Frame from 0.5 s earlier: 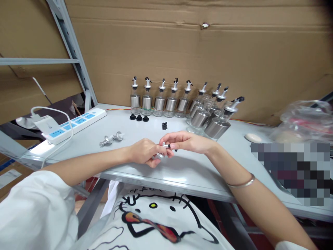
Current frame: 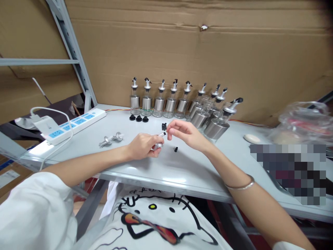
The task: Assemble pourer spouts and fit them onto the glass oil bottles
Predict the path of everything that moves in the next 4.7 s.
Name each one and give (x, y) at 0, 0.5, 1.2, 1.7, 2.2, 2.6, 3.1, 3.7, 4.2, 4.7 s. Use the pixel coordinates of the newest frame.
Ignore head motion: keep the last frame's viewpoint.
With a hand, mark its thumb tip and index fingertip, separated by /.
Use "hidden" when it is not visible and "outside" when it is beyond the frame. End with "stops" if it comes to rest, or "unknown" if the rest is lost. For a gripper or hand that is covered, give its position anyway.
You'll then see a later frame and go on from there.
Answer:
silver pourer spout: (160, 142) (160, 142) (164, 143) (169, 128) (169, 128) (175, 123) (169, 135) (169, 143) (171, 138) (164, 135)
black ribbed stopper: (138, 119) (138, 119) (138, 119) (138, 119) (141, 117) (162, 133) (159, 136) (162, 145) (163, 139) (153, 135)
left hand: (160, 147)/(162, 145) (157, 147)/(161, 147) (161, 149)/(163, 140) (140, 112)/(141, 115) (141, 116)/(139, 115) (154, 131)/(155, 132) (153, 137)/(151, 140) (158, 146)/(155, 148) (161, 147)/(161, 140) (158, 137)/(155, 131)
right hand: (167, 131)/(168, 135) (162, 134)/(171, 145) (161, 134)/(168, 141) (171, 121)/(169, 127) (171, 120)/(169, 127) (176, 114)/(179, 123) (167, 124)/(175, 132) (167, 128)/(177, 139) (171, 126)/(179, 136) (164, 135)/(169, 135)

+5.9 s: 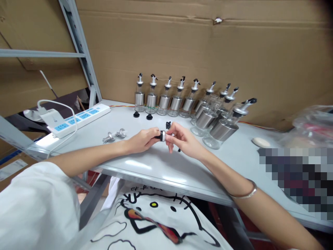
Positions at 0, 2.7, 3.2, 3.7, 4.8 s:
left hand: (159, 138)/(158, 140) (165, 131)/(166, 127) (163, 135)/(167, 128) (166, 135)/(167, 129) (168, 137)/(163, 133)

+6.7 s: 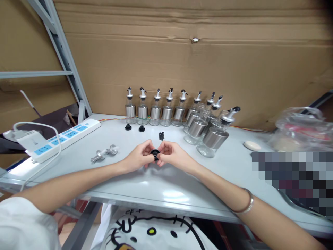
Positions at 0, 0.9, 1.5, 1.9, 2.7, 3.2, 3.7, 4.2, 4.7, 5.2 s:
silver pourer spout: hidden (157, 142) (176, 170) (174, 176) (164, 161) (158, 152) (156, 150) (157, 151) (157, 150) (160, 147)
small black nozzle tip: hidden hidden (177, 164) (166, 178) (158, 156) (154, 145) (154, 143) (154, 143) hidden hidden
black ribbed stopper: (155, 154) (157, 148) (173, 175) (178, 176) (167, 163) (162, 156) (157, 156) (157, 157) (157, 155) (162, 151)
black flip-lid lever: hidden hidden (163, 136) (163, 136) (174, 142) (160, 137) (158, 140) (158, 143) (157, 143) (156, 140)
left hand: (155, 158)/(152, 153) (158, 154)/(158, 145) (155, 152)/(160, 146) (166, 180)/(177, 176) (164, 160)/(163, 159) (159, 151)/(154, 142) (156, 147)/(153, 139) (157, 148)/(154, 141) (157, 148)/(152, 143) (156, 143)/(154, 139)
right hand: (154, 159)/(159, 153) (159, 154)/(162, 148) (167, 144)/(163, 145) (171, 143)/(164, 140) (180, 145)/(179, 146) (165, 141)/(167, 143) (163, 143)/(165, 146) (163, 148)/(162, 150) (155, 158)/(157, 148) (160, 153)/(156, 135)

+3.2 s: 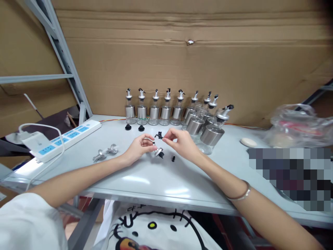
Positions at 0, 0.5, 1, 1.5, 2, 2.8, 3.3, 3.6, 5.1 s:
black flip-lid lever: (159, 136) (157, 138) (157, 142) (156, 141) (155, 139) (157, 141) (154, 138) (158, 143) (159, 145)
left hand: (159, 149)/(153, 141) (156, 145)/(152, 138) (157, 147)/(154, 139) (156, 146)/(152, 142) (155, 142)/(154, 138) (156, 142)/(154, 142) (156, 144)/(155, 140) (158, 149)/(155, 145) (160, 151)/(156, 151)
right hand: (164, 140)/(166, 141) (162, 141)/(164, 144) (162, 146)/(162, 149) (154, 156)/(157, 146) (159, 151)/(155, 134) (160, 151)/(159, 149) (166, 151)/(162, 150) (165, 157)/(161, 151) (155, 153)/(158, 138)

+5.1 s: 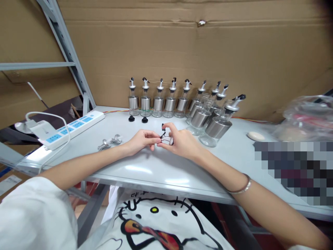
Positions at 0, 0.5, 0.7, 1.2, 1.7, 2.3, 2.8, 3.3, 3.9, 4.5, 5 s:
silver pourer spout: (168, 141) (168, 142) (168, 144) (167, 147) (166, 144) (173, 137) (182, 130) (188, 112) (183, 110) (182, 123) (176, 120)
small black nozzle tip: (160, 141) (161, 143) (162, 144) (161, 145) (159, 143) (166, 134) (176, 127) hidden hidden hidden hidden
black ribbed stopper: hidden hidden hidden hidden hidden hidden hidden hidden (183, 116) (179, 128) (173, 128)
black flip-lid lever: (162, 136) (164, 137) (164, 138) (163, 142) (162, 140) (169, 134) (179, 127) hidden hidden hidden hidden
glass oil bottle with steel sleeve: (199, 118) (199, 118) (199, 118) (199, 118) (199, 118) (199, 118) (199, 118) (198, 119) (189, 125) (157, 137) (161, 153)
left hand: (164, 142)/(160, 142) (164, 143)/(159, 143) (164, 144)/(159, 144) (163, 147)/(158, 146) (162, 139)/(159, 144) (159, 132)/(163, 136) (160, 132)/(164, 135) (161, 137)/(163, 136) (162, 143)/(161, 131) (162, 153)/(165, 140) (156, 180)/(170, 164)
right hand: (158, 144)/(162, 129) (160, 146)/(160, 133) (160, 147)/(161, 138) (158, 150)/(161, 143) (158, 147)/(160, 141) (164, 136)/(163, 137) (174, 127)/(173, 129) (183, 113)/(184, 103) (177, 114)/(178, 100) (175, 130)/(173, 117) (169, 139)/(175, 110)

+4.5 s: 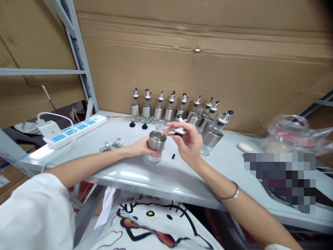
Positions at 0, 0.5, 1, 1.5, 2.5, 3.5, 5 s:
silver pourer spout: (179, 130) (175, 128) (168, 125) (166, 131) (163, 121) (196, 110) (207, 111)
small black nozzle tip: hidden hidden (168, 114) (165, 119) (159, 111) (197, 103) (208, 104)
black ribbed stopper: (177, 134) (171, 134) (165, 134) (164, 139) (162, 129) (195, 116) (204, 116)
black flip-lid lever: hidden hidden (173, 118) (170, 122) (166, 114) (199, 105) (210, 104)
glass oil bottle with steel sleeve: (156, 142) (159, 157) (158, 158) (158, 158) (159, 146) (188, 129) (198, 128)
left hand: (160, 157)/(164, 145) (154, 181)/(167, 167) (154, 176)/(167, 166) (155, 178)/(166, 165) (161, 163)/(164, 150) (161, 141)/(161, 138) (124, 150)/(141, 138)
right hand: (174, 135)/(172, 125) (168, 143)/(174, 119) (160, 145)/(157, 126) (162, 143)/(156, 133) (163, 139)/(156, 126) (187, 127)/(183, 121) (174, 137)/(175, 139)

